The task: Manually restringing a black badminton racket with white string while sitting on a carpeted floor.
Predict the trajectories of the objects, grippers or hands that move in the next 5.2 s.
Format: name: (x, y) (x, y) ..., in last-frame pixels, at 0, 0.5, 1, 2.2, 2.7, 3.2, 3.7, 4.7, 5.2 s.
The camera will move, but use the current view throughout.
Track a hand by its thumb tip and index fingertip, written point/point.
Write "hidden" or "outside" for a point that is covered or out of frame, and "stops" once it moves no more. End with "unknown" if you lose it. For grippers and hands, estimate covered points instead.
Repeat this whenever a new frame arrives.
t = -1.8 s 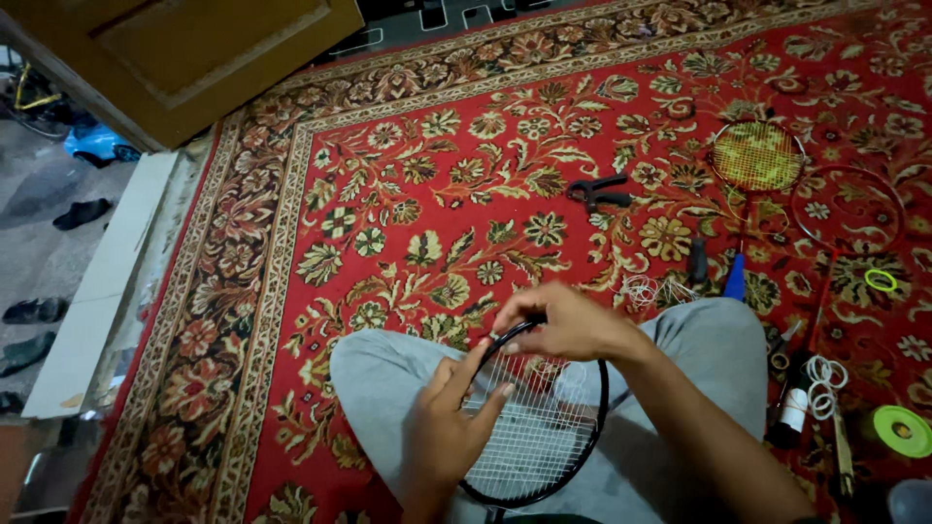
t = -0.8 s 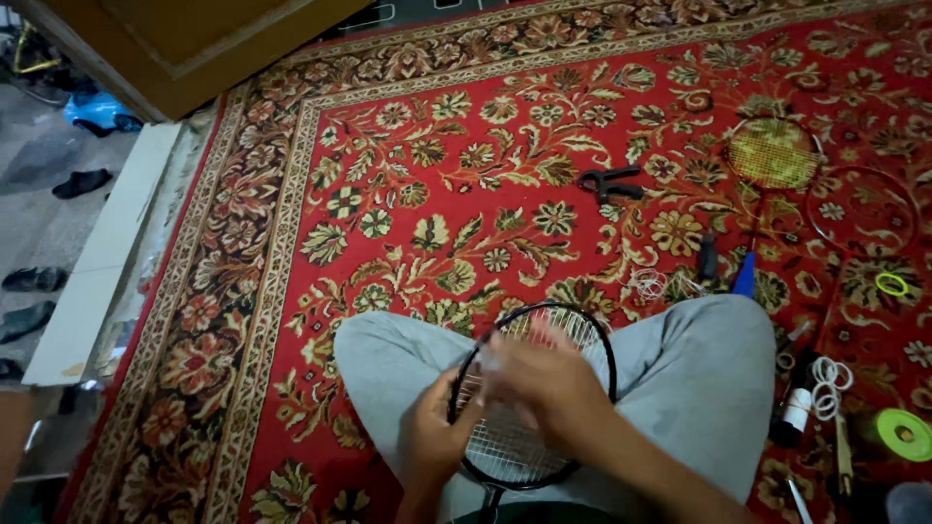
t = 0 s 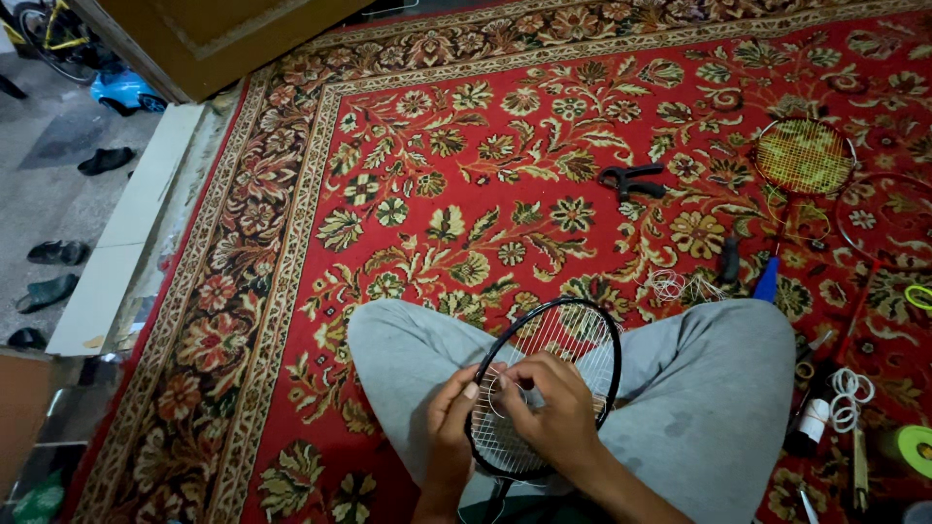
black badminton racket: (545, 389) (551, 394) (457, 378) (489, 384) (503, 395) (510, 397) (531, 404) (545, 399) (543, 399)
white racket string: (495, 387) (498, 400) (597, 377) (593, 428) (590, 418) (587, 418) (593, 397) (583, 346) (571, 338)
left hand: (475, 387)/(490, 362) (489, 399)/(502, 361) (407, 302)/(412, 325) (431, 303)/(423, 324) (449, 318)/(439, 324) (458, 324)/(452, 310) (479, 349)/(481, 308) (502, 348)/(509, 321) (505, 353)/(512, 321)
right hand: (502, 379)/(509, 379) (501, 398)/(495, 384) (703, 377)/(685, 374) (580, 401)/(574, 390) (584, 408)/(586, 391) (581, 411)/(573, 366) (592, 387)/(585, 339) (583, 332)/(577, 283) (574, 328)/(564, 286)

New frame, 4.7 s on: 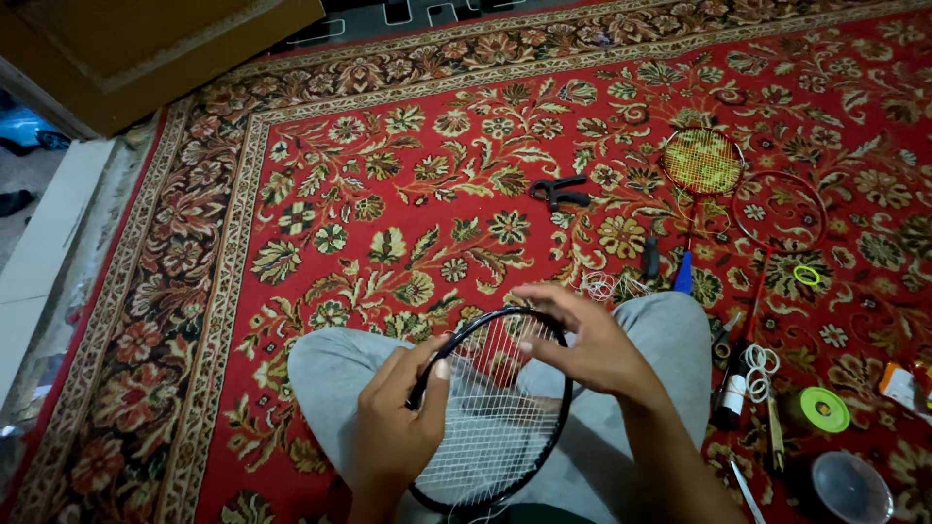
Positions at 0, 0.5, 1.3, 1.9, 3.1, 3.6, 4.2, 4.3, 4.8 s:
black badminton racket: (488, 409) (487, 409) (499, 417) (504, 418) (510, 393) (519, 398) (489, 401) (454, 400) (452, 370)
white racket string: (520, 354) (509, 347) (500, 355) (487, 360) (472, 379) (468, 388) (459, 449) (463, 465) (517, 387)
left hand: (442, 365)/(447, 338) (445, 369)/(451, 338) (458, 374)/(468, 339) (459, 376)/(470, 342) (468, 394)/(468, 367) (475, 399)/(476, 370) (430, 362)/(470, 349) (435, 314)/(458, 291) (411, 295)/(409, 297)
right hand: (518, 340)/(510, 294) (510, 337)/(499, 298) (502, 346)/(491, 316) (489, 356)/(480, 332) (491, 376)/(479, 374) (477, 381)/(480, 379) (483, 421)/(478, 423) (486, 436)/(479, 441) (556, 352)/(556, 364)

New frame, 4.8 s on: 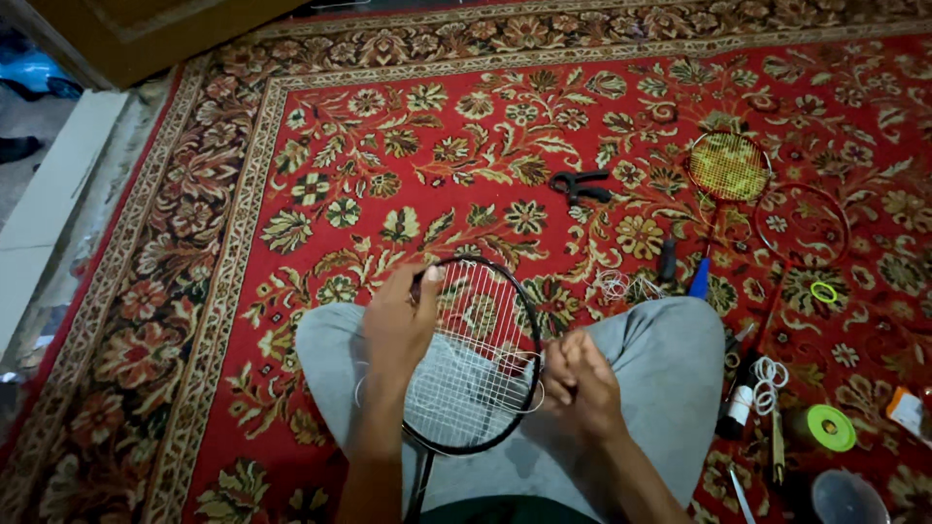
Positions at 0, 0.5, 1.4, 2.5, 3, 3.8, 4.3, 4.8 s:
black badminton racket: (466, 355) (456, 354) (444, 348) (452, 350) (431, 352) (449, 352) (439, 353) (453, 354)
white racket string: (530, 378) (528, 379) (519, 359) (529, 367) (525, 353) (529, 374) (529, 352) (532, 372)
left hand: (431, 276)/(428, 277) (417, 278)/(412, 281) (396, 274)/(387, 274) (405, 275)/(396, 277) (378, 278)/(371, 284) (400, 278)/(389, 286) (389, 280)/(382, 286) (401, 278)/(394, 288)
right hand: (573, 347)/(572, 358) (539, 364)/(558, 374) (530, 349)/(518, 319) (536, 350)/(523, 338) (600, 306)/(589, 293) (538, 356)/(536, 354) (597, 294)/(592, 281) (546, 357)/(536, 350)

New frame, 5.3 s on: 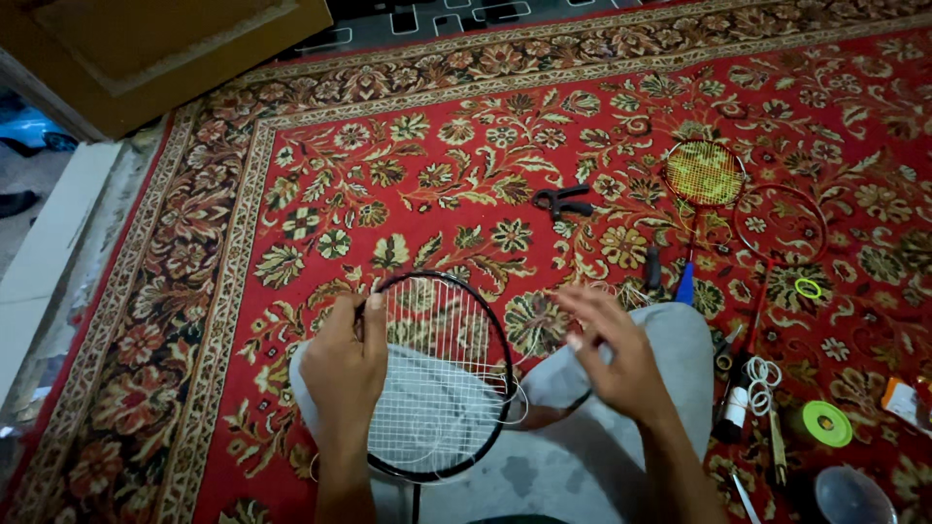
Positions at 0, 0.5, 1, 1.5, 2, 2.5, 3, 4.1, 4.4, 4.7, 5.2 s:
white racket string: (515, 390) (522, 370) (511, 387) (518, 354) (515, 376) (508, 365) (501, 359) (512, 385) (521, 384) (526, 385) (504, 362)
left hand: (375, 302)/(369, 317) (378, 306)/(372, 316) (389, 305)/(386, 315) (358, 308)/(355, 315) (384, 303)/(380, 313) (357, 305)/(355, 309) (355, 306)/(353, 306) (377, 303)/(371, 311) (385, 304)/(378, 315) (385, 305)/(378, 315) (365, 305)/(360, 310)
right hand: (565, 334)/(550, 299) (571, 339)/(566, 348) (557, 367)/(538, 332) (617, 307)/(615, 297) (541, 376)/(546, 372) (608, 350)/(604, 365) (623, 383)/(599, 304) (566, 354)/(552, 319) (530, 378)/(521, 361) (548, 360)/(554, 370) (620, 327)/(601, 286)

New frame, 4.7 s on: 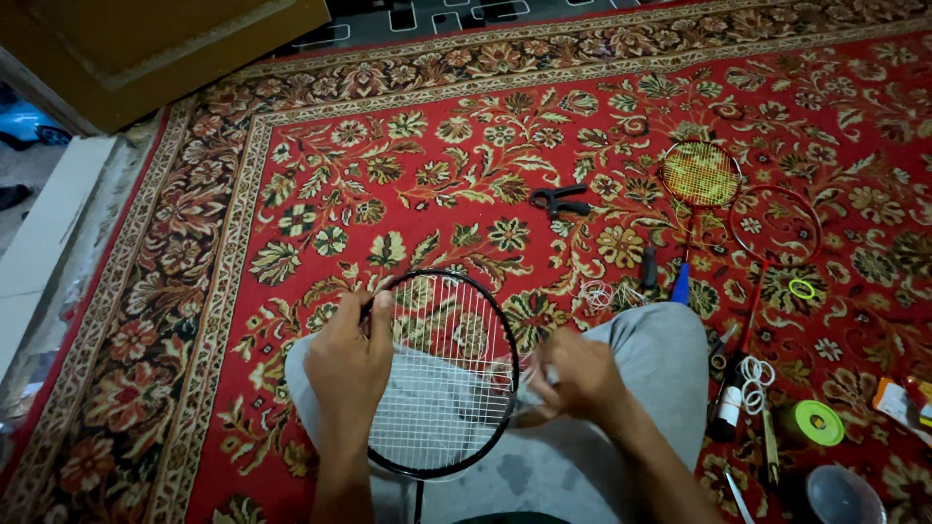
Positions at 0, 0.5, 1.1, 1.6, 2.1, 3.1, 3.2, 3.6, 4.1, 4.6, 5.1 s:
black badminton racket: (438, 373) (418, 371) (424, 373) (411, 373) (436, 370) (446, 364) (444, 364) (438, 362) (412, 367) stops
white racket string: (521, 381) (500, 359) (510, 369) (507, 363) (515, 367) (522, 361) (525, 365) (530, 356) (530, 348) (526, 379) (531, 382)
left hand: (381, 301)/(375, 311) (361, 301)/(356, 306) (363, 304)/(357, 311) (350, 304)/(346, 306) (384, 298)/(377, 309) (405, 295)/(396, 302) (404, 295)/(395, 301) (394, 297)/(381, 311) (382, 299)/(369, 316) (521, 408)/(521, 382) (512, 400)/(517, 364)
right hand: (544, 357)/(550, 367) (615, 324)/(597, 283) (557, 340)/(551, 347) (581, 326)/(578, 287) (541, 360)/(535, 358) (556, 352)/(535, 341) (541, 364)/(537, 352) (564, 341)/(599, 374) (625, 319)/(621, 313) (551, 377)/(541, 367) (557, 386)/(544, 385)

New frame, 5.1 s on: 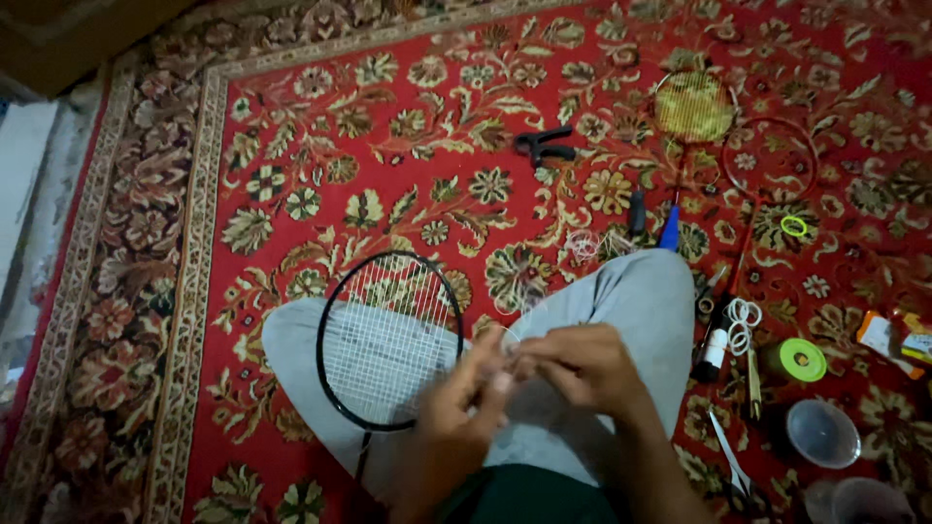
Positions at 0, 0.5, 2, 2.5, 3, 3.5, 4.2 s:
white racket string: (510, 349) (512, 371) (499, 358) (502, 359) (500, 346) (510, 348) (530, 354)
left hand: (490, 371)/(496, 331) (476, 377)/(468, 328) (453, 361)/(433, 313) (453, 352)/(440, 313) (464, 345)/(446, 304) (452, 336)/(441, 302) (532, 422)/(545, 391)
right hand: (537, 351)/(524, 352) (555, 343)/(536, 344) (599, 309)/(591, 300) (591, 315)/(580, 310) (593, 306)/(583, 294) (616, 289)/(608, 283) (590, 289)/(588, 288)

